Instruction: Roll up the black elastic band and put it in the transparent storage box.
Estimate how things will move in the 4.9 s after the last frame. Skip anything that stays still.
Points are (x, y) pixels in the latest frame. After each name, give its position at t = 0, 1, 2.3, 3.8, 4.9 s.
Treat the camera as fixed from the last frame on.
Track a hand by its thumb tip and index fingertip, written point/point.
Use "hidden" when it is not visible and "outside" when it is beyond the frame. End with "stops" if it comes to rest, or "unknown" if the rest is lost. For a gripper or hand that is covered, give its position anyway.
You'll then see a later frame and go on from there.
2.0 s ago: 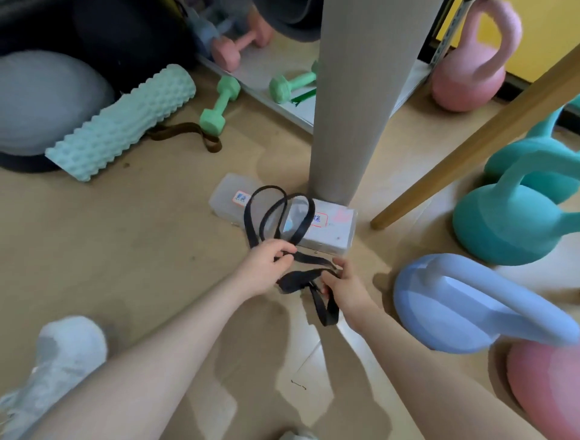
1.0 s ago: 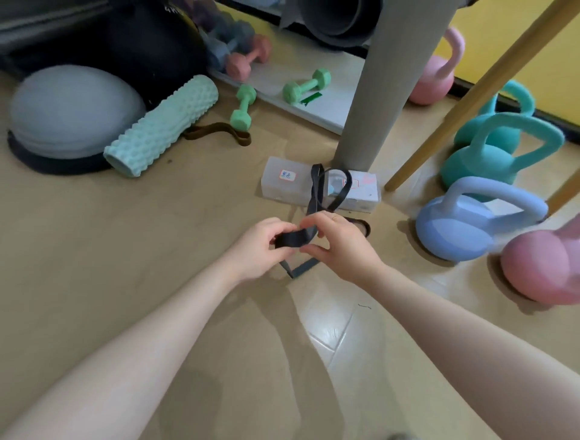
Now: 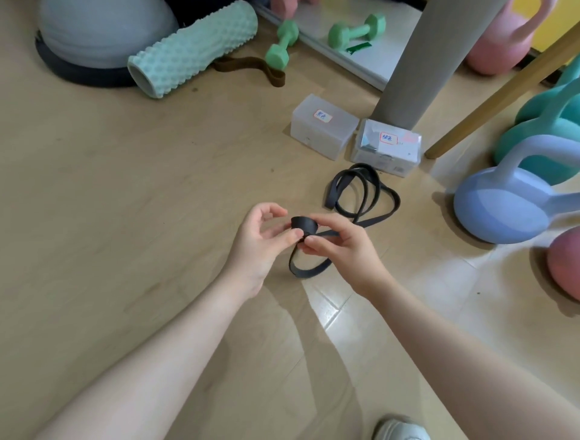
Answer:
black elastic band: (343, 216) (339, 231) (346, 228) hidden hidden
left hand: (297, 230)/(288, 214) (263, 256)/(264, 249) (255, 292)/(271, 273) unknown
right hand: (303, 238)/(301, 217) (299, 260)/(290, 242) (310, 246)/(314, 231) unknown

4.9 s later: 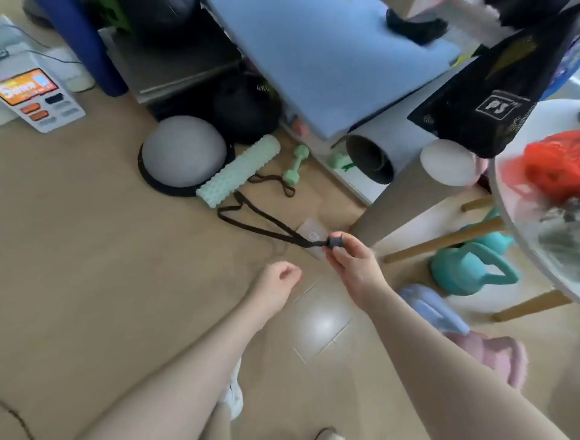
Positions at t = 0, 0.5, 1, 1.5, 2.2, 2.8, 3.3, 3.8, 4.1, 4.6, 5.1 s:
black elastic band: (295, 238) (304, 292) (301, 302) (297, 308) (294, 313) (293, 315) (294, 316) (295, 318) (296, 321) (297, 322) (295, 326)
left hand: (299, 270)/(304, 276) (310, 320)/(318, 326) (307, 312)/(304, 310) (301, 327)/(299, 326) (299, 342)/(298, 337) (294, 337)/(293, 330) (288, 343)/(290, 337) (292, 342)/(286, 339) (291, 344)/(284, 345) (295, 356)/(295, 351) (286, 350)/(289, 344)
right hand: (332, 249)/(327, 238) (320, 337)/(315, 332) (308, 323)/(304, 317) (301, 338)/(302, 333) (299, 338)/(298, 337) (294, 335)/(288, 330) (289, 343)/(291, 339) (286, 345)/(294, 341) (284, 348)/(292, 341) (291, 353)/(288, 347) (291, 348)/(290, 338)

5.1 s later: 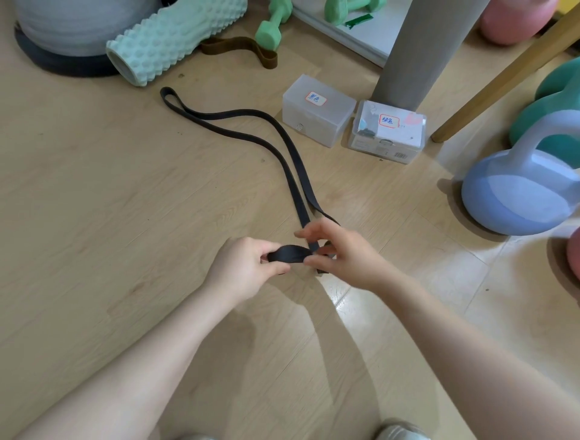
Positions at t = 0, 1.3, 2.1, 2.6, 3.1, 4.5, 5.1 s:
black elastic band: (306, 209) (280, 210) (305, 232) (296, 236) (281, 235) outside (319, 173)
left hand: (291, 262)/(296, 250) (261, 223)/(267, 218) (304, 274)/(304, 257) (294, 246)/(293, 229) (278, 245)/(279, 233) outside (277, 126)/(284, 112)
right hand: (302, 257)/(298, 235) (265, 236)/(271, 231) (300, 265)/(295, 260) (307, 246)/(309, 240) (283, 243)/(289, 238) outside (334, 192)/(343, 173)

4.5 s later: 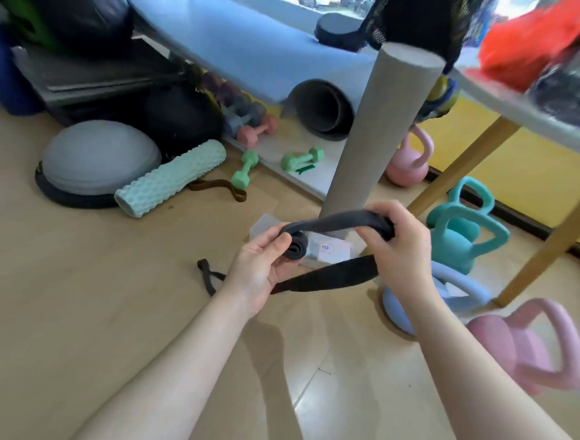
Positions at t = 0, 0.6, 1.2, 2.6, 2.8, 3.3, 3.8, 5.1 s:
black elastic band: (304, 243) (268, 318) (232, 335) (248, 366) (242, 347) (238, 346) (245, 372) (236, 367)
left hand: (287, 238)/(297, 228) (241, 293)/(246, 284) (231, 325)/(235, 311) (245, 363)/(246, 356) (233, 342)/(234, 336) (233, 341)/(236, 336) (244, 358)/(244, 355) (227, 356)/(229, 343)
right hand: (359, 226)/(362, 213) (278, 328)/(284, 313) (231, 330)/(231, 317) (250, 357)/(252, 347) (248, 353)/(251, 343) (238, 348)/(246, 343) (249, 364)/(243, 359) (245, 364)/(242, 356)

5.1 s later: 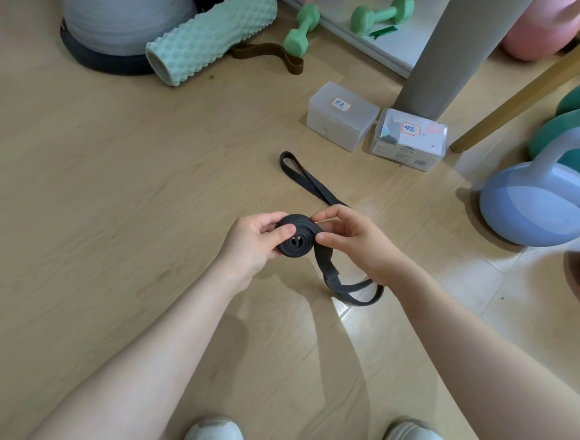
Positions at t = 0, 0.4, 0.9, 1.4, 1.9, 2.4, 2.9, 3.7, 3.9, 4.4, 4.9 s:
black elastic band: (304, 236) (301, 235) (306, 265) (302, 248) (294, 233) (293, 267) (274, 259) (261, 211) (263, 205) (264, 250) (257, 251)
left hand: (292, 223)/(295, 208) (290, 224)/(292, 219) (306, 252)/(306, 246) (295, 244)/(299, 231) (285, 229)/(288, 223) (301, 257)/(299, 251) (263, 252)/(263, 241) (240, 227)/(240, 217) (239, 224)/(240, 214) (259, 248)/(262, 233) (252, 247)/(257, 234)
right hand: (315, 234)/(313, 223) (307, 231)/(306, 219) (312, 259)/(316, 246) (312, 239)/(314, 235) (299, 237)/(307, 228) (300, 265)/(300, 253) (372, 235)/(370, 236) (342, 153)/(339, 142) (368, 182)/(365, 197) (285, 244)/(271, 229) (270, 246)/(273, 241)

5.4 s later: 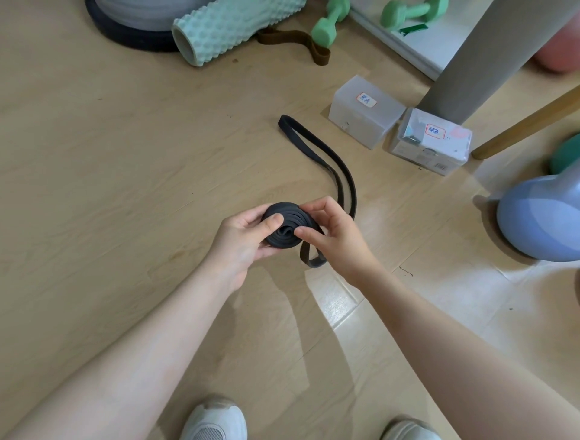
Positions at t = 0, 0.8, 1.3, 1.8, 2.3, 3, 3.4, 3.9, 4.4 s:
black elastic band: (288, 225) (310, 242) (306, 228) (305, 222) (325, 265) (309, 244) (302, 238) (305, 250) (295, 264)
left hand: (279, 215)/(280, 205) (305, 239)/(312, 222) (297, 222)/(300, 207) (297, 219)/(296, 205) (314, 245)/(311, 224) (301, 236)/(301, 220) (290, 229)/(291, 216) (292, 254)/(295, 239) (304, 261)/(310, 251)
right hand: (294, 228)/(300, 213) (328, 239)/(332, 230) (325, 236)/(326, 218) (317, 227)/(323, 221) (331, 259)/(317, 245) (324, 239)/(319, 222) (317, 230)/(326, 225) (317, 245)/(316, 230) (311, 263)/(311, 243)

